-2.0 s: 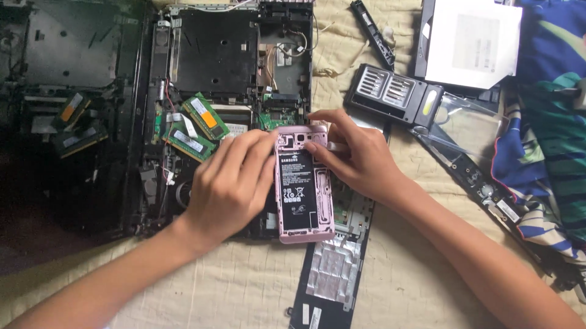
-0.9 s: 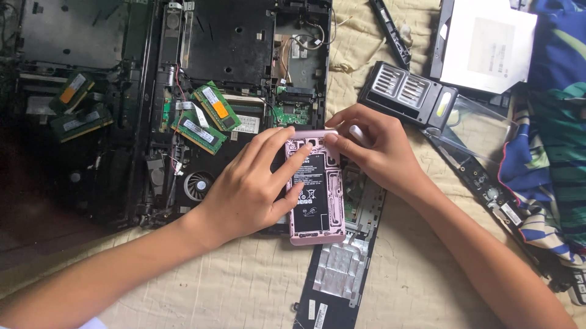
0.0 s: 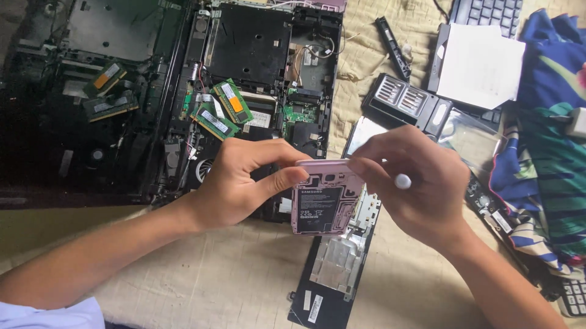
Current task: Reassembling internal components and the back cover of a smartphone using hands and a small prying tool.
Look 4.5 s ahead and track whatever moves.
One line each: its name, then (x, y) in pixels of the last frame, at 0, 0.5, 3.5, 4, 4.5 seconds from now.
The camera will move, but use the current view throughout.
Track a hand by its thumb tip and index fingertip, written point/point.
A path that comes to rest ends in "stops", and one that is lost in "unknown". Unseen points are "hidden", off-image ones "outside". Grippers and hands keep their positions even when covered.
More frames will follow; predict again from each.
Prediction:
pink smartphone body: (326, 196) (336, 170) (363, 260) (353, 260) (364, 264)
white pen-shaped prying tool: (402, 181) (425, 201) hidden hidden hidden
left hand: (303, 176)/(315, 168) (311, 182)/(318, 159) (318, 286)/(347, 268) (323, 270)/(347, 245) (320, 218)/(329, 220)
right hand: (353, 160)/(365, 157) (364, 175)/(394, 147) unknown

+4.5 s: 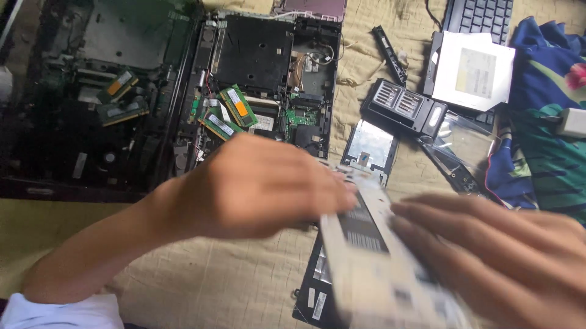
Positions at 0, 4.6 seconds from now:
pink smartphone body: (375, 251) (339, 141)
left hand: (335, 207)/(343, 209) (331, 142)/(337, 139)
right hand: outside/(390, 226) outside

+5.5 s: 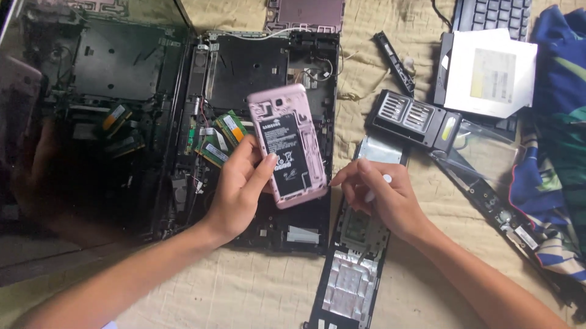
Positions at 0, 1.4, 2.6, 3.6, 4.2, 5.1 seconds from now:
pink smartphone body: (288, 146) (288, 143) (295, 151) (306, 165) (279, 193) (278, 167)
white pen-shaped prying tool: (377, 187) (421, 170) (419, 192) stops
left hand: (272, 155)/(279, 144) (283, 170)/(274, 135) (278, 171)/(276, 135) (292, 183)/(278, 142) (273, 175)/(267, 155) (267, 167)/(262, 128)
right hand: (365, 158)/(334, 183) (405, 173)/(390, 167) (527, 135)/(540, 99) (435, 176)/(435, 139) (350, 223)/(347, 202) (380, 71)/(377, 55)

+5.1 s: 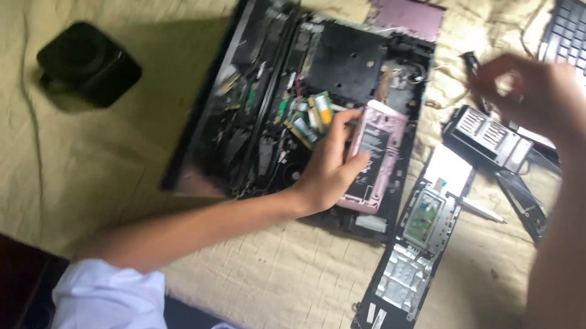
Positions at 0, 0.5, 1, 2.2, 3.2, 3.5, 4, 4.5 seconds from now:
pink smartphone body: (372, 157) (374, 140) (396, 145) (389, 146) (395, 146) (394, 146) (398, 148) (405, 150)
pink Samsung back cover: (407, 16) hidden hidden (382, 164) (391, 166) (391, 166) (403, 163) (394, 156)
left hand: (364, 155)/(362, 117) (360, 141)/(353, 97) (385, 157)/(371, 95) (383, 155)/(374, 105) (390, 169)/(382, 103) (391, 164)/(382, 104) (392, 168)/(383, 108) (395, 167)/(386, 108)

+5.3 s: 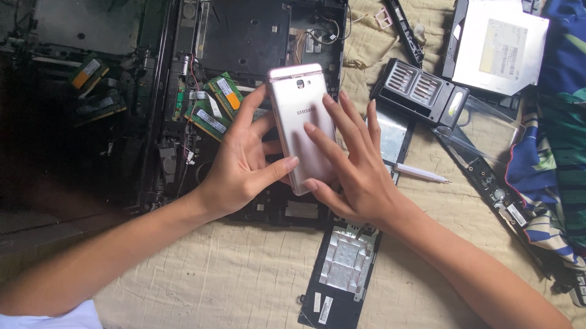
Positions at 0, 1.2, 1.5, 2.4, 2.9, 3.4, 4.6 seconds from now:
pink smartphone body: (305, 129) (311, 107) (312, 112) (314, 108) (311, 112) (311, 131) (300, 184)
pink Samsung back cover: (305, 133) (313, 113) (313, 115) (315, 111) (311, 114) (312, 134) (300, 185)
left hand: (297, 160)/(275, 82) (307, 173)/(268, 77) (306, 176)/(270, 79) (306, 177)/(273, 77) (304, 160)/(283, 83) (310, 175)/(315, 168) (285, 130)/(286, 171)
right hand: (303, 182)/(306, 130) (301, 184)/(339, 108) (304, 186)/(341, 110) (315, 161)/(335, 111) (323, 156)/(329, 119) (341, 160)/(352, 128) (330, 169)/(348, 133)

